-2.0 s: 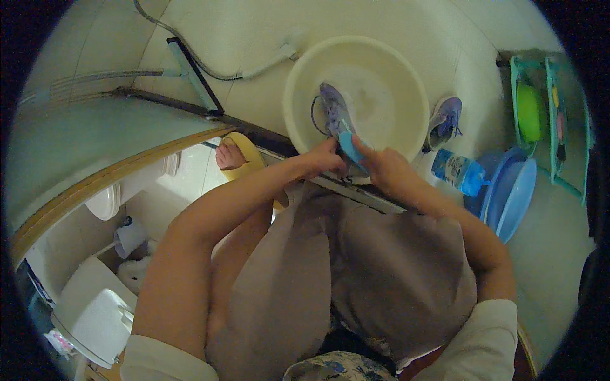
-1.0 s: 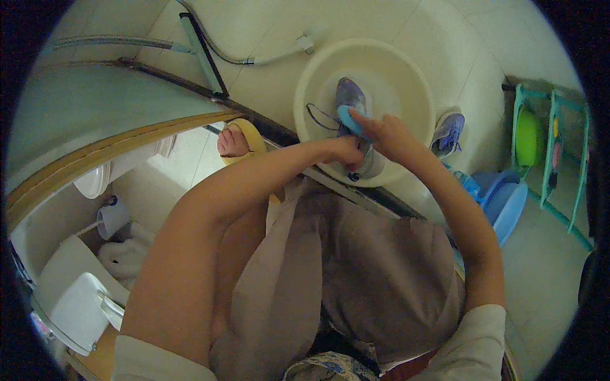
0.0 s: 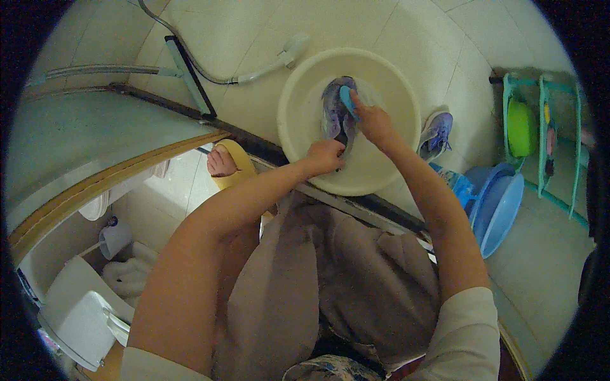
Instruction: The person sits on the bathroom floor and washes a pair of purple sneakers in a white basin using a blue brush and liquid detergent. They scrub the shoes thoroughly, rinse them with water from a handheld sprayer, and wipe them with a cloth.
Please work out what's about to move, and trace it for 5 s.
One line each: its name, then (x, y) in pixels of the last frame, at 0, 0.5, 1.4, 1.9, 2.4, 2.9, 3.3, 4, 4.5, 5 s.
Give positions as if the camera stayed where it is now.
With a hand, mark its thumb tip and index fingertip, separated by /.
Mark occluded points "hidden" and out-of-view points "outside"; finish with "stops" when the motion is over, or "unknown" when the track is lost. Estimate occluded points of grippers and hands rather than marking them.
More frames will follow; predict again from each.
blue scrub brush: (351, 105) (353, 103) (356, 125) (356, 99) (375, 118) (352, 155) (337, 147) (382, 129) (345, 154) (367, 137)
left hand: (341, 165)/(339, 156) (342, 164)/(335, 151) (340, 166)/(336, 150) (341, 167)/(338, 148) (340, 153)/(339, 140) (332, 139)/(342, 138) (315, 129)/(323, 128) (334, 134)/(324, 120) (331, 142)/(325, 138) (336, 133)/(336, 115)
right hand: (359, 120)/(353, 95) (363, 123)/(357, 99) (359, 124)/(356, 103) (360, 117)/(357, 97) (373, 129)/(376, 115) (359, 159)/(355, 139) (347, 157)/(343, 138) (383, 139)/(383, 121) (356, 157)/(351, 146) (370, 143)/(378, 130)

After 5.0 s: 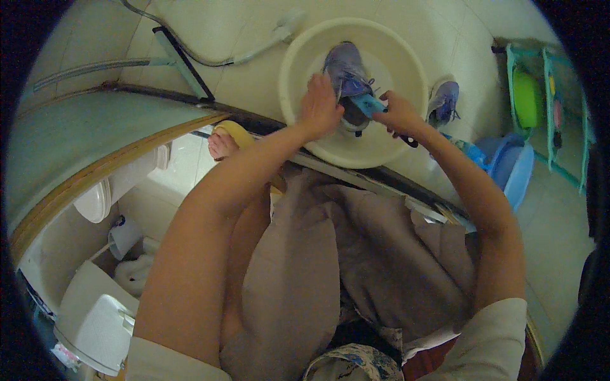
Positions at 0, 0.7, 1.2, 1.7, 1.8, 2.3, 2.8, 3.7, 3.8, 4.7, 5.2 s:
purple sneaker: (349, 84) (348, 80) (347, 80) (344, 83) (350, 87) (345, 81) (340, 96) (340, 89) stops
blue scrub brush: (372, 107) (353, 102) (352, 103) (362, 112) (365, 115) (352, 91) (353, 107) (347, 88) (349, 93) (352, 96) (355, 97)
left hand: (338, 104)/(337, 86) (338, 69)/(337, 65) (336, 64)/(335, 53) (331, 66)/(323, 62) (337, 68)/(330, 63) (343, 80)/(333, 76) (310, 96)/(337, 70) (306, 93)/(333, 65) stops
right hand: (375, 112)/(382, 98) (351, 122)/(349, 98) (358, 122)/(361, 100) (373, 130)/(375, 119) (379, 135)/(379, 122) (362, 104)/(370, 94) (353, 115)/(363, 107) (353, 109)/(338, 88) (360, 111)/(344, 91) (358, 107)/(352, 96) (351, 102)/(349, 87)

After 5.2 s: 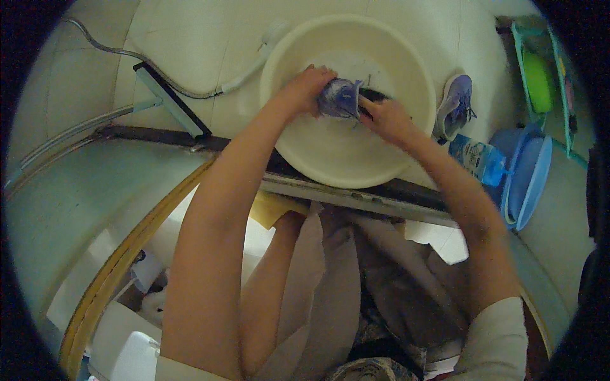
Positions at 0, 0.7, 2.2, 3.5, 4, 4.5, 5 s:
blue scrub brush: (363, 111) (371, 109) (376, 102) (368, 106) (373, 111) (355, 114) (370, 112)
left hand: (314, 113)/(335, 76) (310, 110)/(330, 76) (308, 110)/(326, 76) (303, 102)/(329, 75) (297, 107)/(330, 78) stops
right hand: (359, 118)/(355, 101) (367, 115)/(370, 115) (374, 113)/(380, 105) (362, 103)/(356, 101) (377, 118)/(367, 103) (353, 114)/(351, 102) (385, 113)/(369, 100)

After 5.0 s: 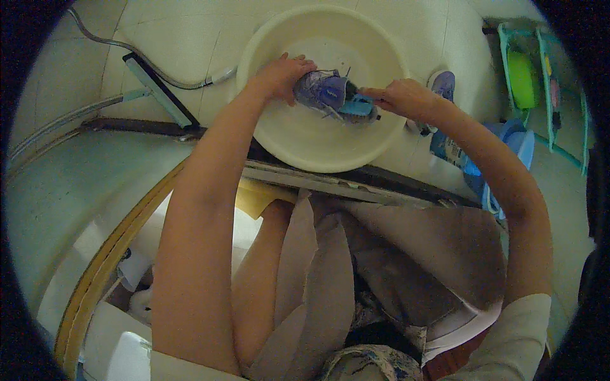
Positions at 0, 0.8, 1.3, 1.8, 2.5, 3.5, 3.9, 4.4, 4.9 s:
blue scrub brush: (358, 104) (363, 81) (343, 71) (329, 74) (327, 88) (328, 88) (326, 82) (321, 75) (340, 91)
left hand: (290, 99)/(316, 68) (335, 96)/(318, 75) (324, 64)/(317, 59) (317, 54)/(313, 38) (312, 51)/(304, 46) (306, 57)/(299, 50) (303, 59)/(297, 51) (306, 59)/(300, 51) (299, 62)/(294, 51)
right hand: (373, 105)/(359, 93) (377, 94)/(372, 75) (351, 83)/(348, 67) (327, 98)/(325, 78) (338, 98)/(334, 92) (335, 98)/(353, 105) (328, 90)/(330, 109) (321, 87)/(332, 100) (349, 100)/(365, 120)

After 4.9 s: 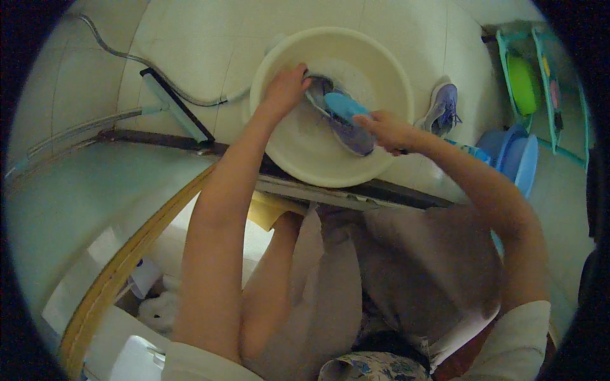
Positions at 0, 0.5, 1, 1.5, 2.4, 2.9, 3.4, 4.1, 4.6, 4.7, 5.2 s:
purple sneaker: (340, 116) (338, 120) (336, 121) (323, 118) (325, 117) (319, 118) stops
blue scrub brush: (348, 109) (350, 103) (366, 85) (373, 83) (383, 78) (361, 93) (377, 104) (375, 96) (402, 90) (399, 87) (374, 107)
left hand: (309, 81)/(304, 70) (318, 83)/(314, 83) (364, 117)/(363, 103) (353, 123)/(355, 112) (334, 92)/(347, 95) (336, 96)/(345, 102) (335, 102)/(342, 109) (335, 103)/(344, 110) (328, 97)/(339, 99) stops
right hand: (356, 117)/(372, 135) (350, 117)/(356, 118) (374, 109)/(376, 102) (378, 115)/(380, 106) (392, 97)/(388, 86) (374, 114)/(368, 94) (385, 113)/(380, 100) (385, 102)/(380, 93) (414, 102)/(411, 87) (410, 104)/(409, 87) (383, 122)/(383, 102)

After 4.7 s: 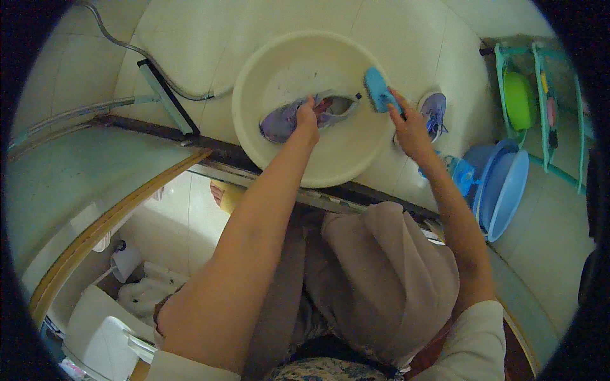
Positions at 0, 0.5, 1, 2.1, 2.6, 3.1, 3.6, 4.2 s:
purple sneaker: (303, 115) (301, 116) (299, 112) (304, 101) (310, 96) (316, 138) (320, 152) (317, 137)
blue scrub brush: (379, 91) (353, 110) (357, 94) (356, 115) (364, 109) (326, 125) (324, 147) (334, 110)
left hand: (310, 97)/(320, 101) (308, 96)/(320, 97) (303, 93)/(316, 93) (322, 84)/(325, 85) (296, 75)/(315, 79) (290, 103)/(327, 110) (332, 175)/(332, 154) (326, 173)/(324, 151)
right hand: (388, 109)/(390, 93) (361, 126)/(363, 106) (362, 110)/(364, 92) (356, 128)/(363, 116) (366, 133)/(371, 111) (344, 147)/(340, 125) (348, 156)/(344, 140) (346, 121)/(341, 104)

